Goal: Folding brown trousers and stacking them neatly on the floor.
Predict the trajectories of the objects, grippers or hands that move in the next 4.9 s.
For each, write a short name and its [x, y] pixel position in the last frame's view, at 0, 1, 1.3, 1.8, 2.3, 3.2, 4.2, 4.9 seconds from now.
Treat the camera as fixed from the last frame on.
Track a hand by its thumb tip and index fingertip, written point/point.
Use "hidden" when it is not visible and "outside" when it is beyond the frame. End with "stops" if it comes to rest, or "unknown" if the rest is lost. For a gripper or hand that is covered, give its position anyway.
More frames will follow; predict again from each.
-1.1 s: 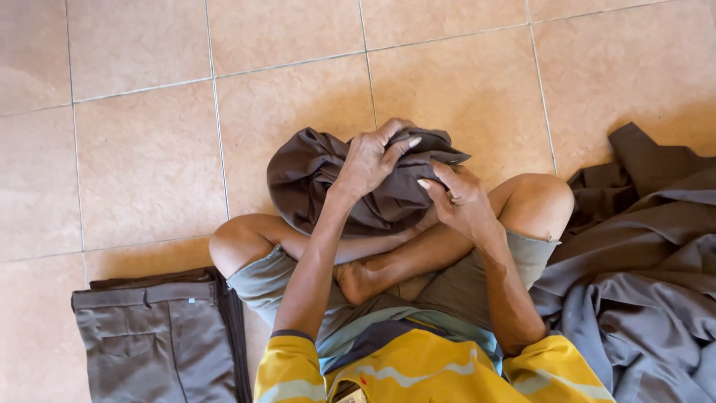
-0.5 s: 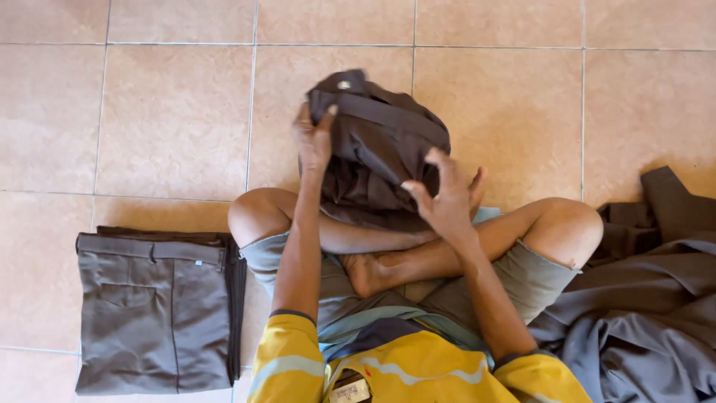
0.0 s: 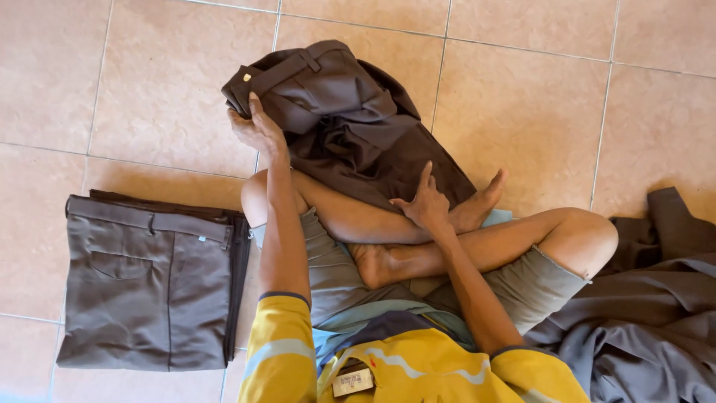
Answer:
dark brown trousers: [352, 129] [406, 111] [422, 120] [467, 108] [459, 114] [449, 111] [447, 131] [443, 128]
left hand: [257, 95]/[244, 99] [263, 110]/[251, 115] [268, 106]/[257, 113] [288, 123]/[285, 107] [277, 123]/[279, 120] [268, 128]/[269, 121] [261, 116]/[267, 124] [257, 118]/[263, 129]
right hand: [394, 204]/[428, 156] [512, 135]/[517, 123] [472, 169]/[506, 134] [584, 133]/[633, 81] [466, 170]/[484, 157] [454, 145]/[461, 135] [478, 175]/[480, 161] [470, 166]/[482, 153]

